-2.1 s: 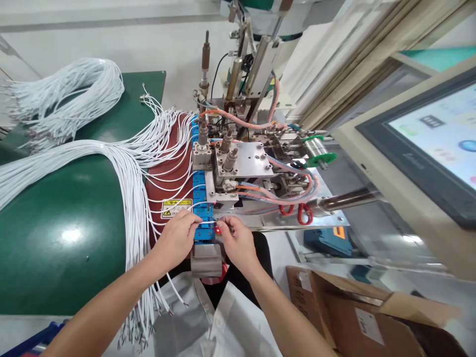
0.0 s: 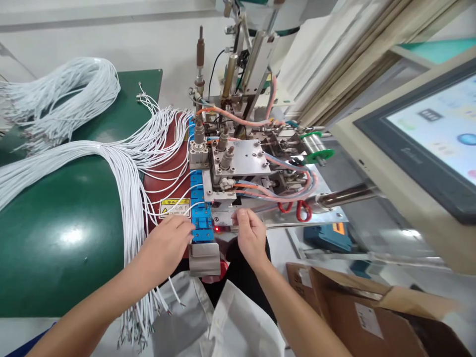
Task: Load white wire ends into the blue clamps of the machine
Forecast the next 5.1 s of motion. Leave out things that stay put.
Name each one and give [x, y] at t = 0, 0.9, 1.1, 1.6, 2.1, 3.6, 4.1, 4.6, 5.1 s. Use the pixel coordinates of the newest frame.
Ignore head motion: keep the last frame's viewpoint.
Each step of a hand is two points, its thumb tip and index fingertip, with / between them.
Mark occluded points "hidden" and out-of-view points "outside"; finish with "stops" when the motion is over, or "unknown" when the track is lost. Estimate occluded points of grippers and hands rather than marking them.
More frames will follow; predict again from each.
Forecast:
white wire: [195, 219] [189, 207] stops
white wire: hidden [210, 234] [209, 233] [210, 231] [209, 230] [206, 228] [204, 222] stops
left hand: [190, 234]/[196, 231] [220, 239]/[223, 227] [216, 232]/[218, 230] [211, 230]/[216, 231] [212, 230]/[216, 230] [204, 232]/[207, 223] [192, 222]/[200, 224] stops
right hand: [242, 209]/[235, 222] [226, 228]/[223, 233] [229, 226]/[222, 229] [221, 228]/[221, 227] [220, 226]/[220, 232] [220, 223]/[221, 229] [216, 221]/[219, 227] [217, 221]/[220, 227] [217, 213]/[222, 227]

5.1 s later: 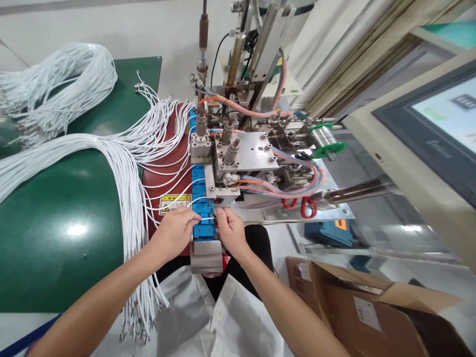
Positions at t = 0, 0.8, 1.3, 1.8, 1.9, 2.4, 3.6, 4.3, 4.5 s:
white wire: [205, 218] [202, 218] [198, 206] [182, 217] stops
white wire: hidden hidden hidden [178, 302] [193, 291] [209, 237] [208, 229] stops
left hand: [195, 219]/[202, 222] [190, 224]/[209, 219] [193, 221]/[198, 213] [180, 297]/[173, 313] [194, 288]/[194, 302] [218, 238]/[222, 233] [210, 229]/[213, 227] [208, 227]/[212, 227] [209, 233]/[215, 233]
right hand: [218, 210]/[224, 224] [218, 210]/[224, 225] [234, 206]/[232, 219] [240, 214]/[236, 230] [236, 217]/[232, 233] [230, 231]/[224, 236] [219, 225]/[218, 231] [216, 226]/[216, 232] [220, 229]/[220, 237]

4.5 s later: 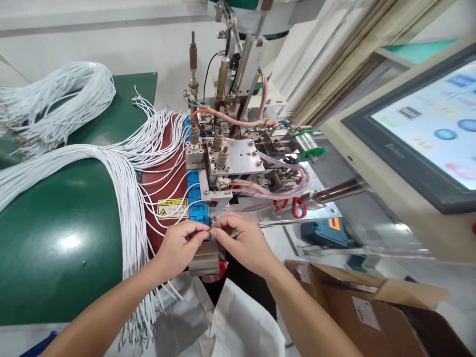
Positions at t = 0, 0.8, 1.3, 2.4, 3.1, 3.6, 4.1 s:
white wire: [205, 231] [205, 227] [205, 228] [201, 222] stops
left hand: [206, 233]/[211, 234] [206, 231]/[208, 234] [205, 230]/[207, 229] [187, 222]/[195, 225] [194, 225]/[208, 215] [192, 228]/[204, 222] [191, 226]/[197, 225]
right hand: [216, 229]/[216, 237] [213, 225]/[214, 229] [215, 226]/[215, 233] [216, 220]/[215, 226] [215, 215]/[215, 225] [214, 215]/[214, 225] [215, 214]/[218, 228]

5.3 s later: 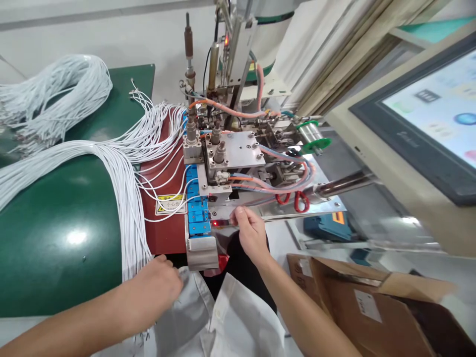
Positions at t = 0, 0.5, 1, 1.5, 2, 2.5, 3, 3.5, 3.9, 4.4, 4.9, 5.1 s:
white wire: [175, 277] [209, 228] [209, 225] [209, 223] [206, 224] [203, 221] [201, 218] [202, 227] [199, 221] [200, 221] [200, 223] [203, 225]
left hand: [173, 286]/[172, 300] [210, 230]/[217, 228] [207, 229]/[212, 214] [208, 227]/[215, 222] [209, 226]/[214, 233] [207, 222]/[212, 227] [204, 222]/[207, 225] [203, 230]/[205, 238] [201, 223]/[202, 228] [201, 223]/[203, 227] [200, 226]/[206, 227] [203, 229]/[210, 229]
right hand: [239, 207]/[234, 222] [233, 226]/[220, 224] [223, 220]/[222, 228] [224, 219]/[218, 222] [217, 224]/[212, 227] [215, 219]/[212, 223] [212, 219]/[211, 224] [210, 223]/[211, 230] [209, 221]/[206, 227] [209, 218]/[208, 223] [209, 219]/[208, 225] [210, 221]/[211, 227]

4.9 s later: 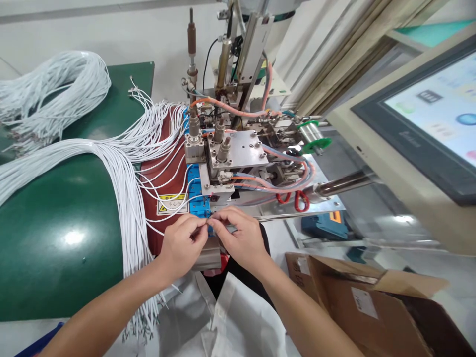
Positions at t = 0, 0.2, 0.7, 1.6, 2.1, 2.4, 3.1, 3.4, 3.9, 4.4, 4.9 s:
white wire: [204, 223] [206, 226] [205, 221] [207, 222] [204, 217] [202, 216] [202, 217] [202, 217] [176, 210] stops
left hand: [203, 226]/[209, 227] [206, 229]/[213, 229] [207, 224]/[208, 220] [205, 223]/[206, 211] [193, 217]/[202, 218] [192, 217]/[197, 219] [191, 218]/[197, 220] [192, 219]/[196, 220] [191, 239]/[193, 239] [182, 238]/[185, 238] [177, 244]/[179, 240]
right hand: [212, 219]/[212, 225] [214, 222]/[214, 228] [217, 219]/[215, 217] [220, 219]/[218, 223] [217, 215]/[215, 221] [216, 215]/[216, 221] [215, 209]/[221, 222] [215, 208]/[221, 223] [239, 203]/[232, 217] [247, 209]/[241, 225] [284, 223]/[273, 236]

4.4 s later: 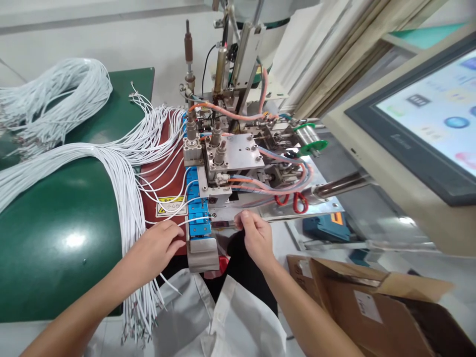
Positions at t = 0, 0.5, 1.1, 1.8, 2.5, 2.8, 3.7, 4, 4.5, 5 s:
white wire: hidden hidden hidden hidden [178, 288] [222, 237] [210, 228] [207, 224] [209, 238] [204, 227]
left hand: [180, 240]/[183, 239] [176, 245]/[178, 241] [177, 244]/[179, 244] [175, 244]/[177, 245] [175, 276]/[173, 280] [217, 236]/[222, 234] [213, 226]/[216, 229] [209, 225]/[213, 225] [208, 240]/[209, 252] [205, 227]/[207, 231]
right hand: [244, 211]/[239, 227] [281, 225]/[271, 237] [279, 231]/[272, 246] [276, 236]/[269, 251] [272, 227]/[266, 243] [256, 236]/[237, 233] [222, 221]/[220, 230] [219, 223]/[215, 228] [222, 235]/[221, 243] [212, 224]/[212, 233]

